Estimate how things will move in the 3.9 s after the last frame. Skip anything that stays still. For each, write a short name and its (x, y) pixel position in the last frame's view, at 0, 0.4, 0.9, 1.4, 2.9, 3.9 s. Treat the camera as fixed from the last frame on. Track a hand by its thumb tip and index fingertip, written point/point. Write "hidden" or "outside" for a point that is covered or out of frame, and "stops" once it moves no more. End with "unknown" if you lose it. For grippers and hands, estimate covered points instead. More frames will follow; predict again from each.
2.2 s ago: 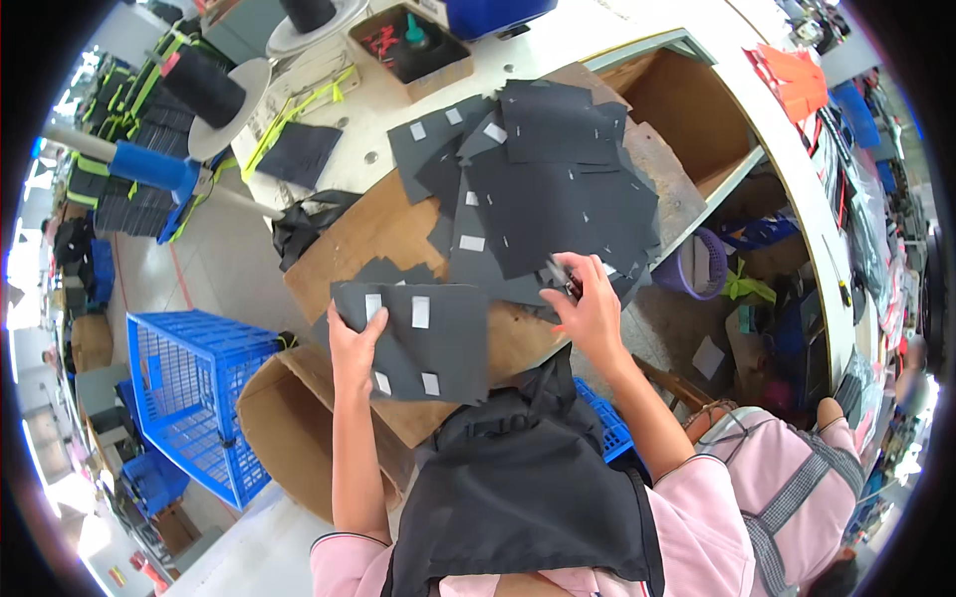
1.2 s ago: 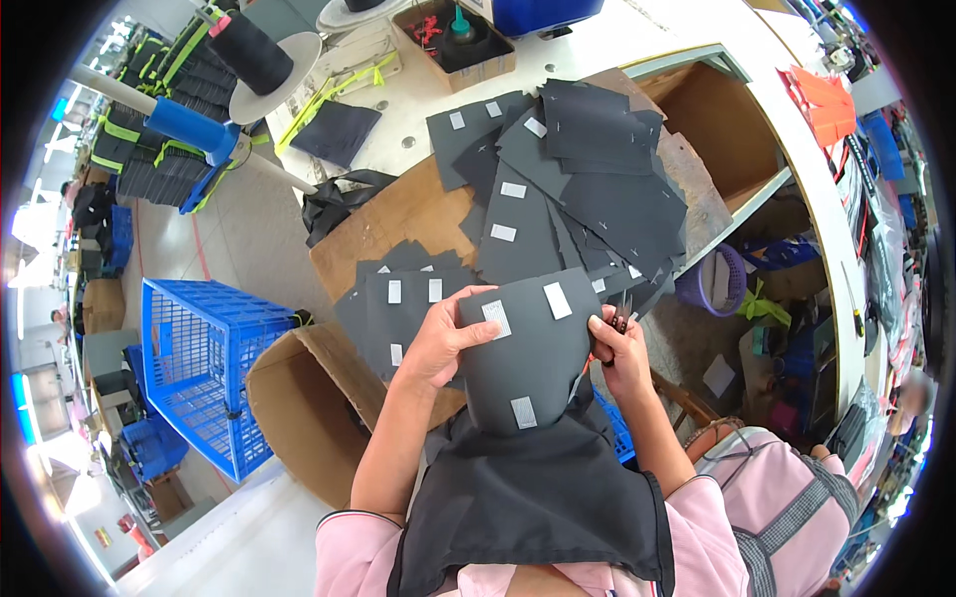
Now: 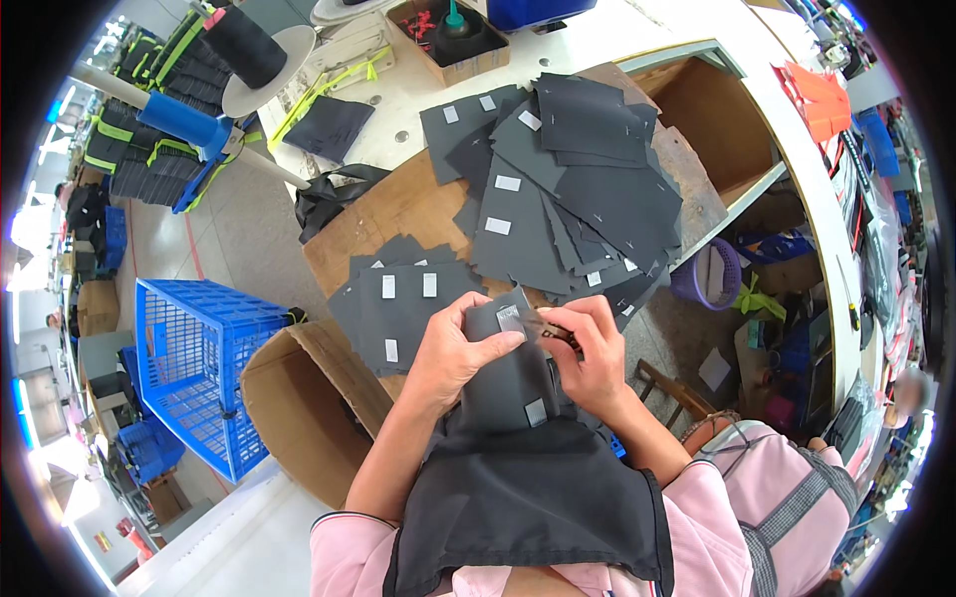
dark gray fabric panel with white patches: (508, 366) (509, 369) (524, 377) (515, 370) (499, 304) (484, 349)
thread snips: (556, 331) (556, 325) (574, 310) (563, 336) (591, 300) (505, 339)
left hand: (521, 338)/(504, 315) (524, 341)/(509, 318) (515, 336)/(514, 321) (506, 313)/(496, 302) (424, 312)/(426, 299) (474, 345)/(468, 318)
right hand: (544, 334)/(546, 310) (547, 331)/(547, 310) (548, 329)/(551, 313) (553, 342)/(564, 313) (563, 305)/(565, 303) (516, 351)/(509, 328)

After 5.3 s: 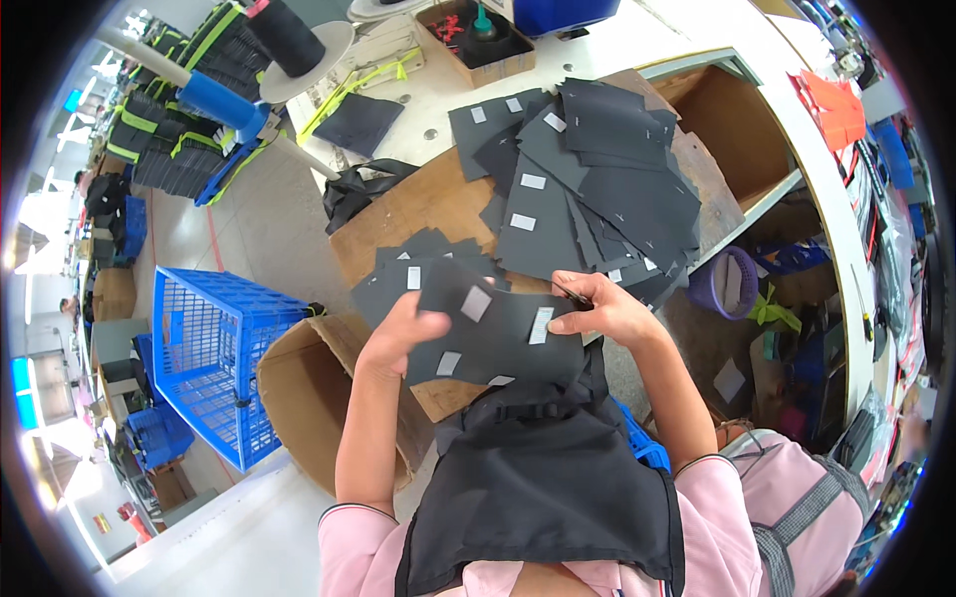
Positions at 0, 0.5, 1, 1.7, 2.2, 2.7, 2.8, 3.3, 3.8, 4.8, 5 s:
dark gray fabric panel with white patches: (493, 331) (489, 339) (495, 348) (505, 345) (503, 335) (505, 350) (507, 354) (502, 358) (502, 360) (436, 311) (427, 310)
thread snips: (575, 298) (534, 309) (541, 315) (564, 303) (562, 274) (536, 318) (536, 314) (542, 317) (544, 321) (563, 288) (555, 276)
left hand: (445, 298)/(464, 292) (493, 310)/(486, 296) (500, 320)/(496, 306) (500, 321)/(497, 309) (480, 320)/(489, 303) (490, 307)/(492, 302) (490, 309)/(492, 303) (495, 312)/(496, 313) (495, 312)/(495, 311) (422, 307)/(372, 279) (441, 282)/(407, 249)
right hand: (551, 333)/(580, 312) (535, 316)/(533, 288) (537, 323)/(540, 295) (554, 306)/(554, 284) (538, 287)/(521, 272) (536, 329)/(536, 302) (537, 324)/(537, 297) (547, 331)/(545, 306) (550, 333)/(546, 306) (565, 296)/(569, 266) (562, 277)/(560, 256)

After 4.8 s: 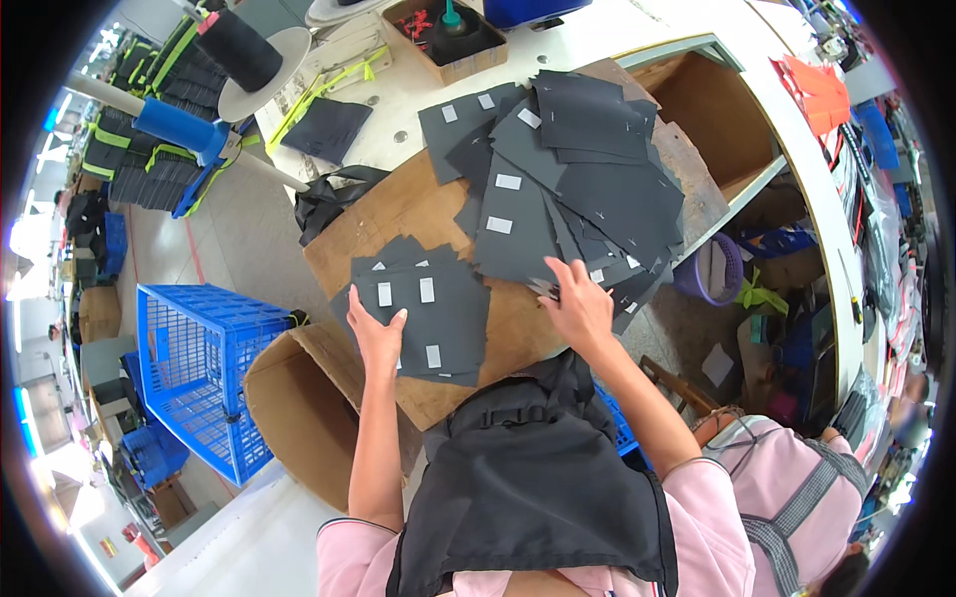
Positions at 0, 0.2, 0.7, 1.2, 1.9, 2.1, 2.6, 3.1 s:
dark gray fabric panel with white patches: (515, 225) (522, 219) (509, 270) (476, 353) (474, 375) (493, 378) (528, 381) (522, 377)
thread snips: (547, 291) (538, 278) (546, 344) (554, 321) (570, 308) (577, 314) (550, 303) (559, 341)
left hand: (404, 315)/(352, 289) (422, 291)/(385, 259) (489, 276)/(490, 266) (495, 299)/(501, 307) (496, 316)/(502, 324) (516, 348)/(505, 333) (524, 334)/(512, 300) (508, 334)/(498, 314)
right hand: (549, 299)/(553, 268) (546, 279)/(542, 258) (529, 343)/(518, 321) (544, 330)/(548, 299) (559, 318)/(562, 286) (558, 332)/(563, 319) (533, 318)/(538, 308) (553, 348)/(558, 328)

